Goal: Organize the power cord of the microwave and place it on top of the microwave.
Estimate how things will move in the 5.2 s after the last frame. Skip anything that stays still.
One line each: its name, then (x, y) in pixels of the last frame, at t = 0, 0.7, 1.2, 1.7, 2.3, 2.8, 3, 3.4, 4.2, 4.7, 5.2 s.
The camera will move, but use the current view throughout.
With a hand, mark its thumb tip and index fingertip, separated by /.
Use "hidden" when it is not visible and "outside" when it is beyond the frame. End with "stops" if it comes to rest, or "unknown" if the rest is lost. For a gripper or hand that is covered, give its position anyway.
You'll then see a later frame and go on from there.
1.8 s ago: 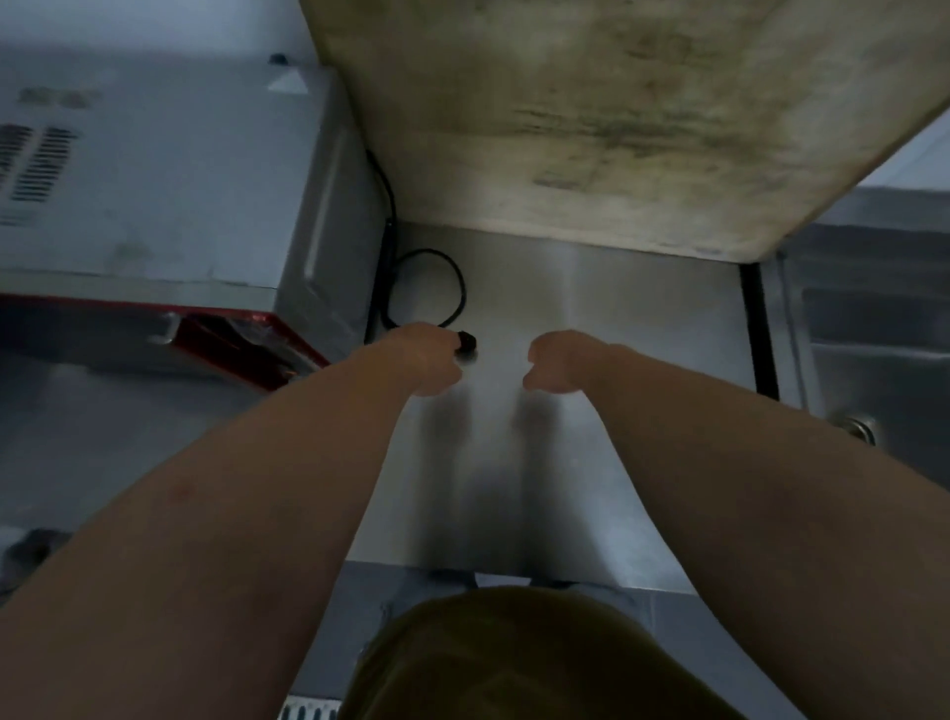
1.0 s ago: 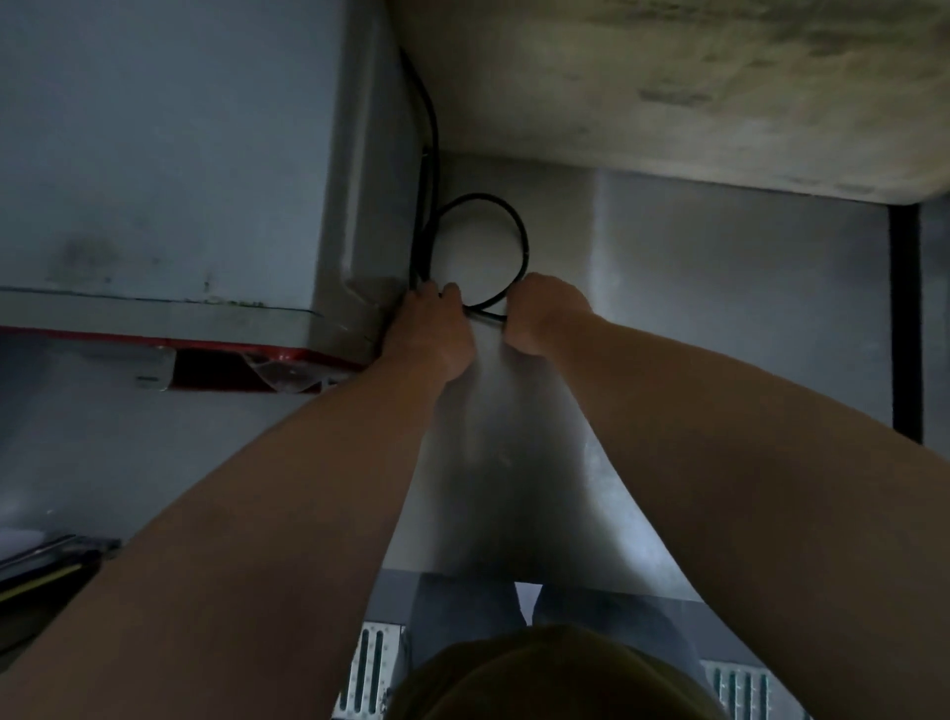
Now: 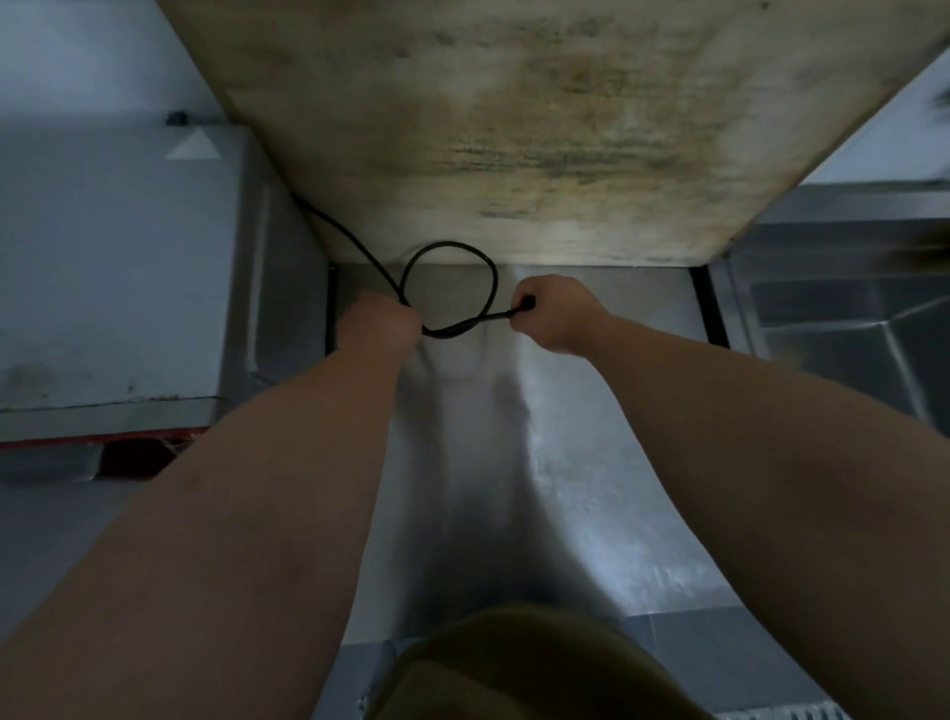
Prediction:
black power cord with plug: (445, 245) (433, 270) (421, 260) (409, 266) (381, 253) (390, 238) (382, 246) (424, 273) (482, 263) (495, 264) (478, 285)
left hand: (401, 315)/(377, 313) (399, 320)/(402, 324) (362, 334)/(361, 336) (346, 316)/(350, 323) (310, 288)/(331, 304) (311, 277)/(329, 297) (267, 284)/(292, 297) (290, 282)/(300, 297) (455, 371)/(464, 331) (493, 362)/(467, 365) (469, 356)/(479, 346)
right hand: (516, 317)/(513, 319) (516, 346)/(508, 346) (472, 343)/(462, 338) (455, 357)/(442, 345) (442, 343)/(448, 337) (427, 322)/(432, 330) (431, 321)/(434, 319) (466, 333)/(466, 346) (515, 320)/(508, 327) (530, 325)/(520, 327) (512, 319)/(501, 315)

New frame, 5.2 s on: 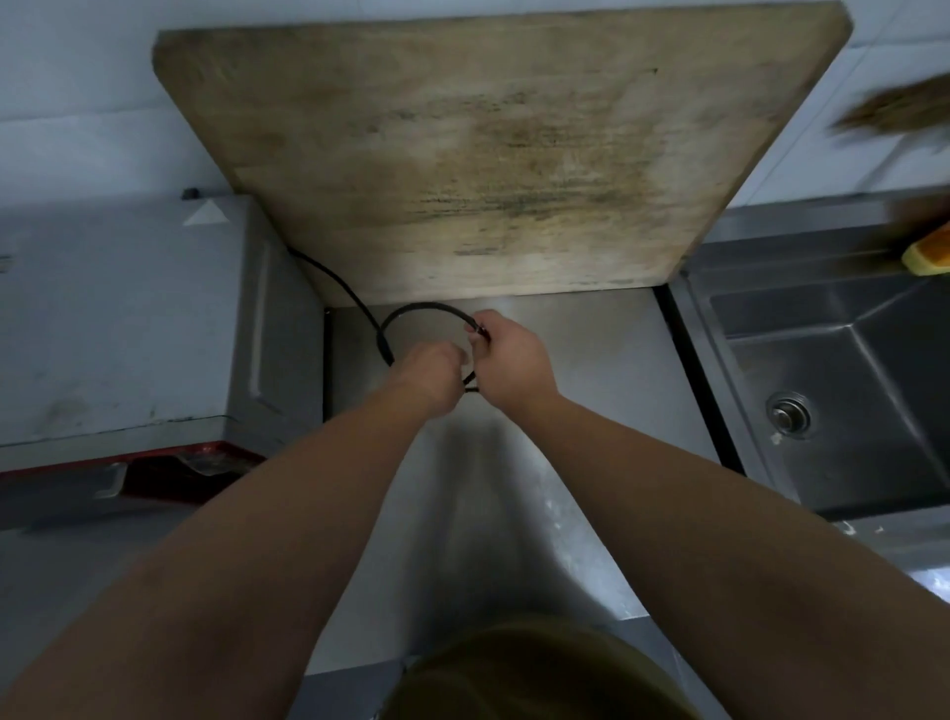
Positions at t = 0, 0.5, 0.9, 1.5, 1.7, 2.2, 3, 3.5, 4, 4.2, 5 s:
black power cord with plug: (453, 310) (461, 287) (467, 294) (415, 229) (362, 192) (169, 153) outside outside (39, 227) (27, 277) (72, 281)
left hand: (449, 374)/(459, 365) (394, 333)/(359, 302) (395, 304)/(384, 316) (302, 263)/(287, 273) (212, 213)/(206, 221) outside outside outside outside outside outside
right hand: (481, 335)/(472, 333) (491, 314)/(484, 320) (491, 308)/(486, 312) (475, 224)/(471, 221) (448, 194)/(447, 192) (304, 186)/(304, 180) outside outside (57, 288)/(75, 278) (31, 293)/(52, 280) outside

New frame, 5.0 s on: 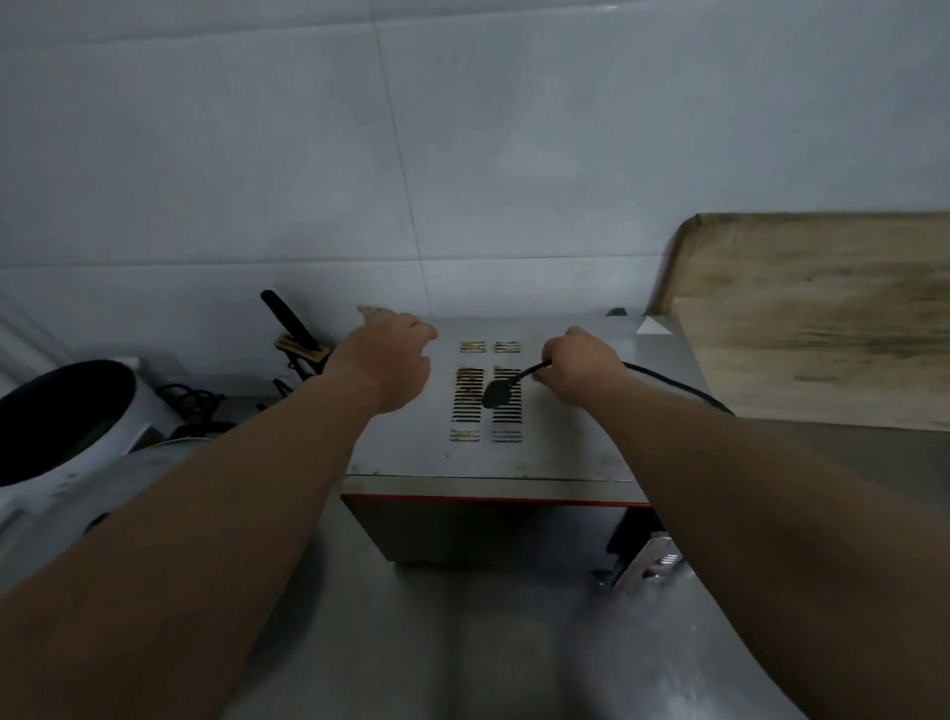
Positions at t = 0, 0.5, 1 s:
black power cord with plug: (626, 365) (506, 339) (646, 384)
left hand: (422, 355)/(424, 329) (225, 383)/(230, 361) (218, 370)/(224, 351)
right hand: (535, 369)/(548, 361) (321, 360)/(334, 354) (341, 382)/(345, 381)

